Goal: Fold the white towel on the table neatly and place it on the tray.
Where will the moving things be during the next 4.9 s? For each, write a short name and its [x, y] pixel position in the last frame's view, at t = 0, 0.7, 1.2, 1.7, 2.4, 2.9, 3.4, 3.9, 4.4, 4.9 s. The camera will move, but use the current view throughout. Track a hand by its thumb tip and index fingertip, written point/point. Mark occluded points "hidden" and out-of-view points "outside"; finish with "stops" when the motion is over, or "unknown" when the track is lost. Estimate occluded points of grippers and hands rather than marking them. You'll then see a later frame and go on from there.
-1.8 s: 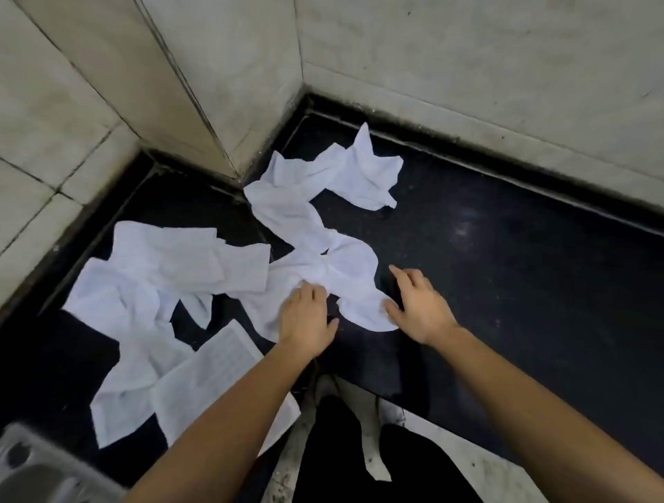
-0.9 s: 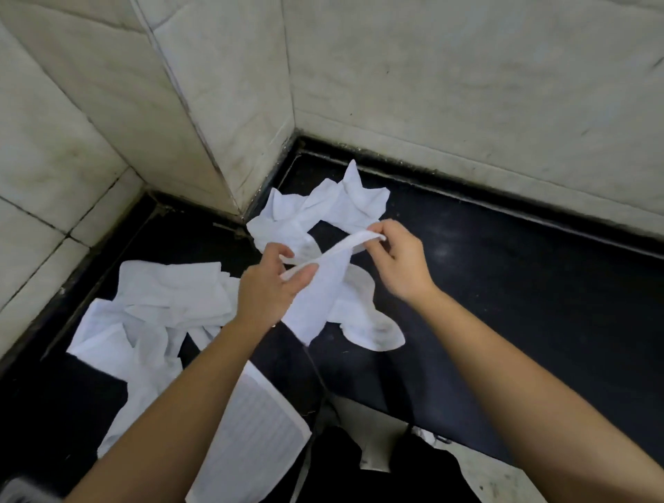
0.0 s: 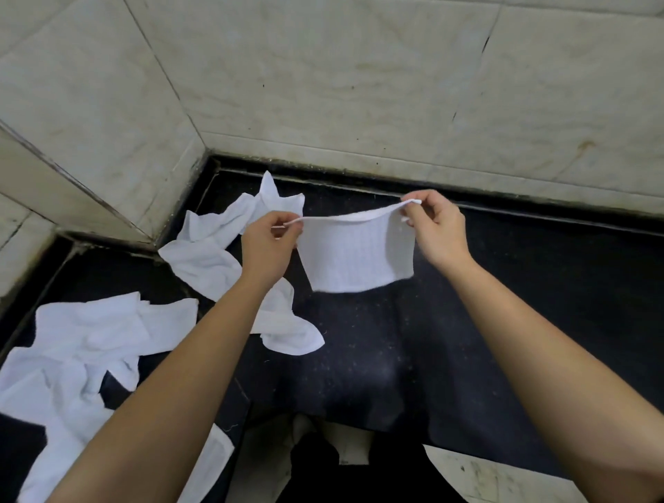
white square towel: [356, 249] [349, 309] [346, 302] [347, 304] [344, 285] [344, 283] [347, 281] stops
crumpled white towel: [284, 322] [284, 322] [269, 309] [238, 309] stops
left hand: [298, 224]/[299, 221] [306, 367]/[305, 367] [304, 321]/[294, 313] [337, 380]/[321, 356] [298, 272]/[294, 272] [295, 268]/[291, 269] [327, 285]/[316, 261] [347, 298]/[336, 263] [353, 305]/[339, 270] [347, 295]/[331, 263]
right hand: [409, 202]/[400, 203] [410, 353]/[406, 345] [396, 317]/[397, 314] [396, 323]/[397, 322] [390, 260]/[387, 264] [386, 263]/[388, 256] [366, 277]/[372, 252] [374, 276]/[387, 281] [379, 274]/[384, 282] [386, 269]/[387, 272]

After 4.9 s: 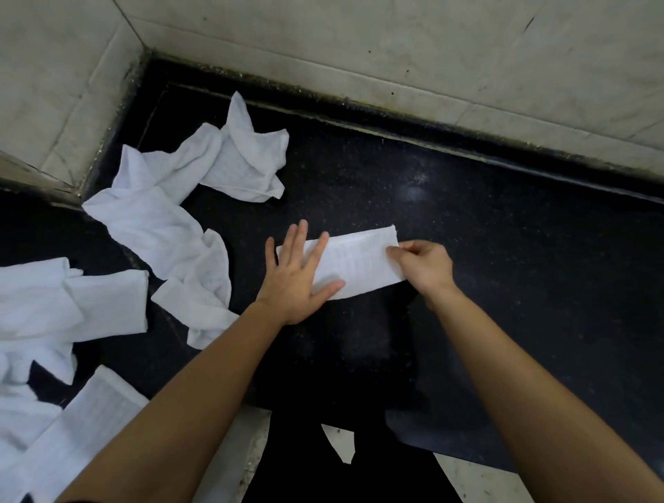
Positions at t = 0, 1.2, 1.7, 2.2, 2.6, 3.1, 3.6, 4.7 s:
white square towel: [344, 264] [309, 269] [313, 269] [311, 265] [333, 263] [477, 384] outside outside
left hand: [339, 278]/[321, 233] [285, 251]/[284, 237] [296, 270]/[284, 275] [290, 266]/[286, 264] [260, 215]/[308, 243] [466, 309]/[467, 311] outside outside
right hand: [391, 247]/[392, 250] [326, 274]/[331, 238] [335, 259]/[347, 247] [338, 251]/[330, 247] [370, 250]/[349, 255] [594, 374]/[507, 364] outside outside

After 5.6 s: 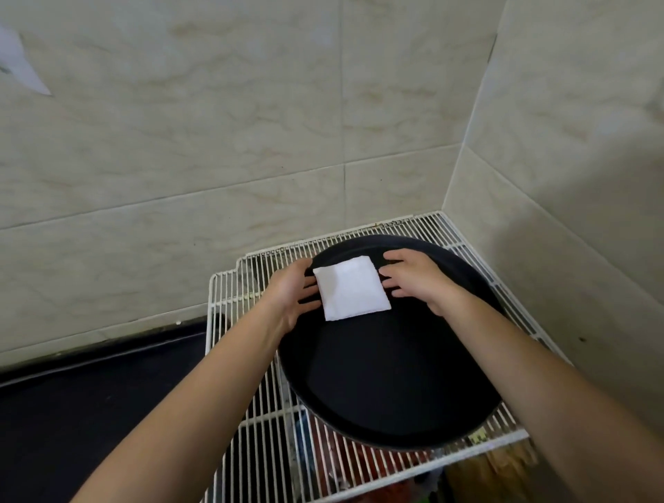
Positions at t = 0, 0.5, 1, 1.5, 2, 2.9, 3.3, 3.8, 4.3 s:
white square towel: [351, 288] [352, 287] [352, 287] [336, 298] hidden hidden hidden hidden hidden
left hand: [312, 262]/[318, 269] [317, 279]/[313, 269] [332, 293]/[322, 270] [231, 284]/[215, 264] outside unknown
right hand: [380, 270]/[383, 256] [379, 280]/[376, 275] [378, 275]/[378, 263] [319, 249]/[330, 230] outside outside outside outside outside

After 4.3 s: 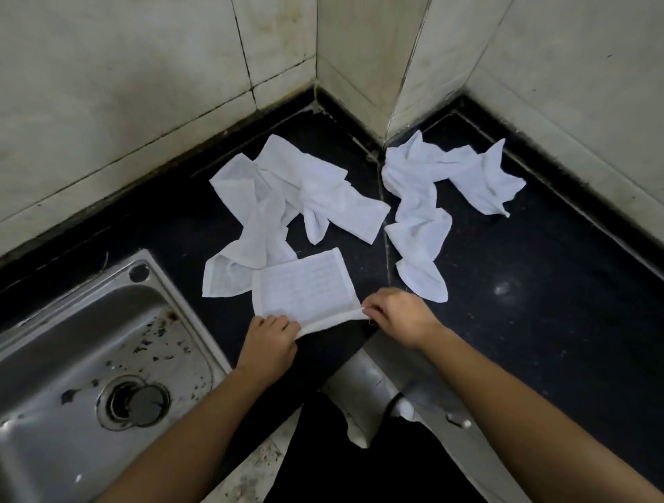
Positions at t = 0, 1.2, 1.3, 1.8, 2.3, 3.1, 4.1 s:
white square towel: [306, 292] [314, 281] [308, 273] [305, 283] [314, 323] [306, 309] [309, 304]
left hand: [286, 349]/[289, 340] [257, 275]/[257, 272] [240, 266]/[244, 257] [270, 359]/[275, 348] [282, 381]/[282, 373] [247, 315]/[244, 315] [292, 308]/[273, 289]
right hand: [365, 306]/[365, 307] [358, 231]/[356, 226] [360, 223]/[356, 217] [375, 301]/[369, 295] [374, 320]/[367, 317] [332, 261]/[333, 255] [323, 275]/[328, 274]

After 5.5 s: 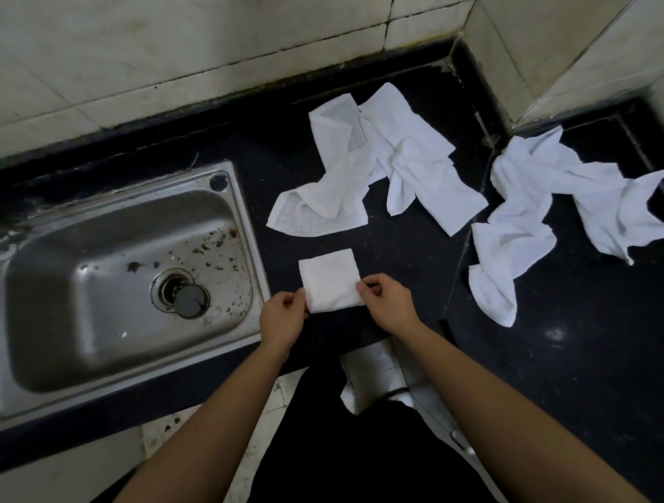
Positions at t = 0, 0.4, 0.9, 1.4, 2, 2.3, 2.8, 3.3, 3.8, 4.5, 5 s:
white square towel: [331, 281] [331, 284] [329, 285] [343, 279] [405, 288] [505, 343] outside hidden hidden hidden hidden
left hand: [302, 290]/[304, 302] [311, 302]/[306, 305] [316, 303]/[300, 267] [298, 271]/[288, 258] [386, 263]/[402, 265] [482, 310]/[504, 301] outside unknown
right hand: [361, 283]/[364, 282] [360, 292]/[366, 293] [350, 282]/[367, 260] [354, 271]/[348, 271] [452, 298]/[422, 281] [563, 358]/[528, 333] outside unknown

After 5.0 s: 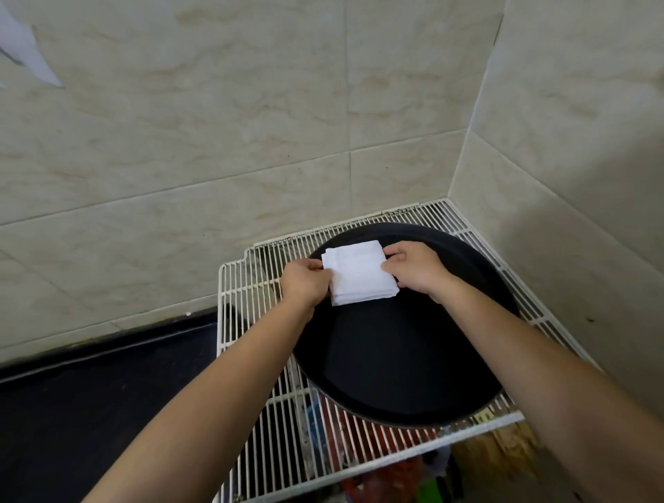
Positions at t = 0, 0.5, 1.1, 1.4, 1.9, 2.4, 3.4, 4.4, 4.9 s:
white square towel: [359, 271] [340, 291] hidden hidden hidden hidden hidden hidden hidden
left hand: [331, 274]/[326, 268] [166, 266]/[146, 245] outside unknown
right hand: [392, 268]/[385, 268] [269, 224]/[279, 194] outside unknown

